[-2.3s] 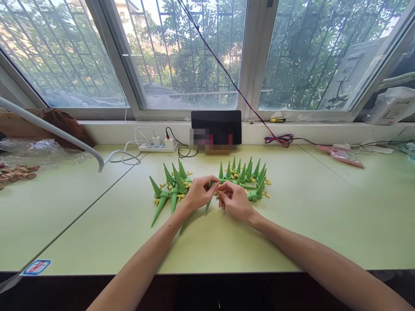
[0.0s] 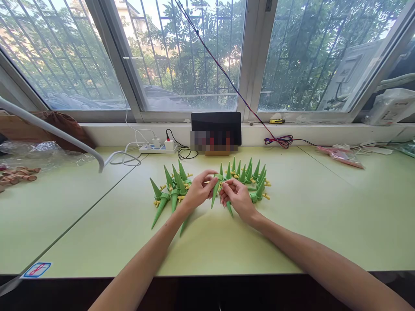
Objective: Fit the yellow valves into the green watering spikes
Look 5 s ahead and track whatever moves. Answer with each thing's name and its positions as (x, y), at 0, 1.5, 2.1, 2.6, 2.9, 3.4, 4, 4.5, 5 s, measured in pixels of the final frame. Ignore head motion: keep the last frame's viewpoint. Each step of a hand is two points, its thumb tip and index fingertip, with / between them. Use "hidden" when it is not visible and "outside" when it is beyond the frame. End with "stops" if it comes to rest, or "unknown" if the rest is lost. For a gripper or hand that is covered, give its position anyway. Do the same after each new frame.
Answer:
right hand: (222, 183)/(225, 187) (220, 187)/(225, 196) (219, 188)/(224, 197) (220, 186)/(225, 195) (221, 186)/(224, 196) (219, 188)/(223, 198) (218, 190)/(222, 200) (220, 188)/(223, 198) (218, 191)/(223, 202)

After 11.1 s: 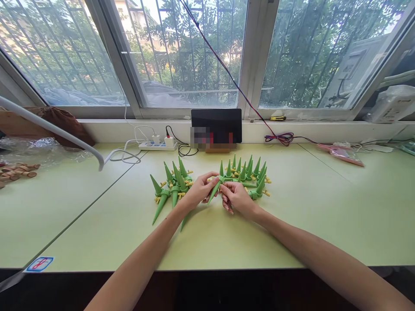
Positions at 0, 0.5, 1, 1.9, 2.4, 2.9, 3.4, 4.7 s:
green watering spike: (215, 188) (214, 191) (215, 195) (212, 197) (212, 197) (212, 196) (210, 197) (209, 195)
small yellow valve: (221, 188) (221, 186) (220, 189) (218, 192) (217, 192) (217, 193) stops
left hand: (223, 178)/(223, 177) (222, 180)/(220, 183) (219, 184)/(212, 190) (212, 177)/(211, 180) (215, 179)/(215, 183) (215, 180)/(215, 183) (216, 181)/(216, 185) (212, 183)/(214, 186)
right hand: (219, 186)/(221, 194) (218, 186)/(221, 197) (221, 186)/(221, 191) (223, 190)/(221, 192) (222, 194)/(218, 192) (220, 196)/(214, 188) (219, 197)/(213, 189) (214, 201)/(212, 196)

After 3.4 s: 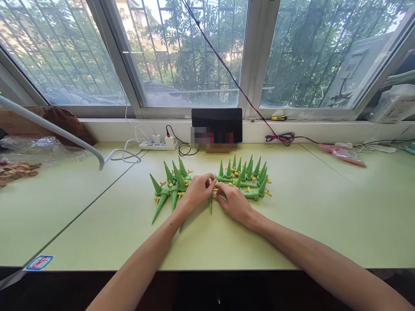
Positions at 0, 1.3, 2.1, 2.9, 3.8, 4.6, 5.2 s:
right hand: (219, 197)/(212, 189) (214, 201)/(212, 196) (214, 202)/(212, 201) (220, 194)/(220, 197) stops

